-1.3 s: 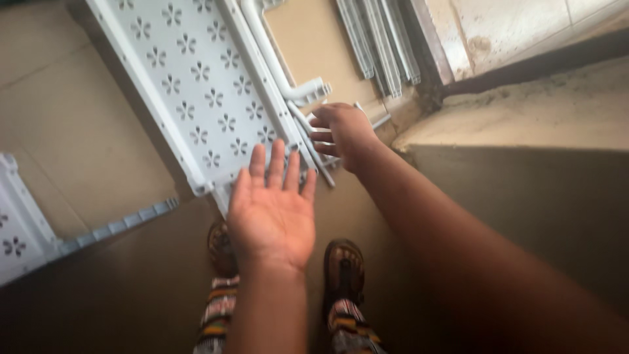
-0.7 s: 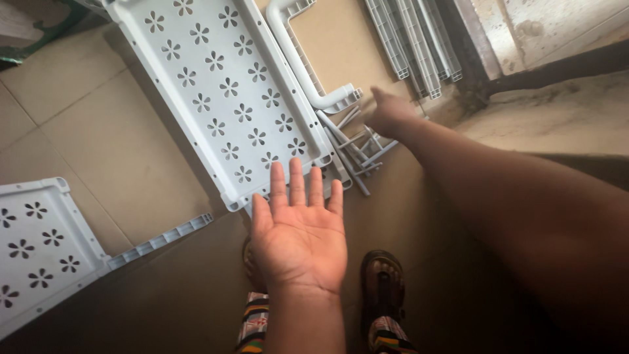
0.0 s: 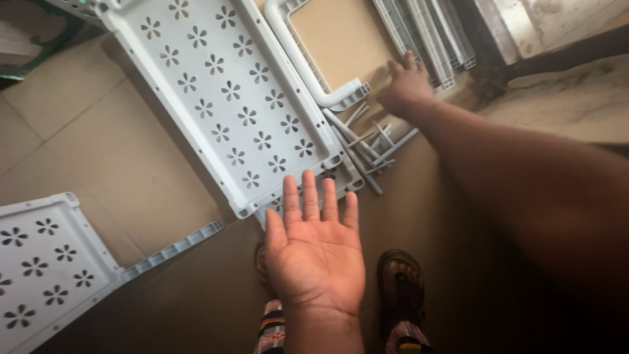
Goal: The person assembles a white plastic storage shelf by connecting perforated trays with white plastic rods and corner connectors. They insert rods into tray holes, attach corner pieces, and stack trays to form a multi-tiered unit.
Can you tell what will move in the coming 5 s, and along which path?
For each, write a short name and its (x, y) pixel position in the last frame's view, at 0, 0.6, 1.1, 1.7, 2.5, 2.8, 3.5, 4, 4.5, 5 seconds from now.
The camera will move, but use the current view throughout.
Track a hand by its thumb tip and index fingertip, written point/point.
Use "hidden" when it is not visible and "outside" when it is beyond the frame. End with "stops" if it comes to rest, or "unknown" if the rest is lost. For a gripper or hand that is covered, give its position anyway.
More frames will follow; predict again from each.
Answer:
white plastic rod: (394, 28) (383, 40) (359, 62) (287, 162) (283, 169) (283, 170) (282, 168) (281, 115) (401, 147) (535, 280)
white plastic rod: (409, 29) (409, 29) (409, 29) (409, 29) (409, 29) (396, 68) (368, 106) (322, 146) (520, 176) hidden
left hand: (265, 210)/(288, 173) (268, 207)/(292, 171) (269, 194)/(297, 168) (289, 183)/(302, 169) (276, 180)/(294, 175) (277, 181)/(295, 175) (275, 179)/(294, 173) (310, 194)/(319, 183) (335, 193)/(374, 243) (359, 208)/(391, 222)
right hand: (373, 95)/(387, 58) (390, 87)/(392, 85) (390, 120)/(393, 109) (365, 133)/(368, 132) (403, 76)/(403, 61) (407, 85)/(405, 78) (345, 127)/(343, 128) (301, 153)/(305, 161) (392, 195)/(375, 171) (521, 240)/(469, 181)

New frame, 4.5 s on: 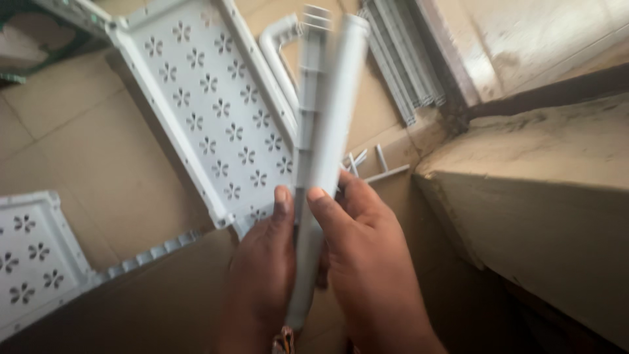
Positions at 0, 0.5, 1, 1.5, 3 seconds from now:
white plastic rod: (307, 152) (312, 179) (328, 269) hidden outside
partly assembled white shelf unit: (30, 261) (30, 261) (30, 261) (30, 261) outside
left hand: (275, 191)/(312, 239) (276, 195)/(311, 214) outside unknown
right hand: (316, 194)/(312, 178) (375, 219)/(363, 183) (329, 346)/(306, 287) unknown

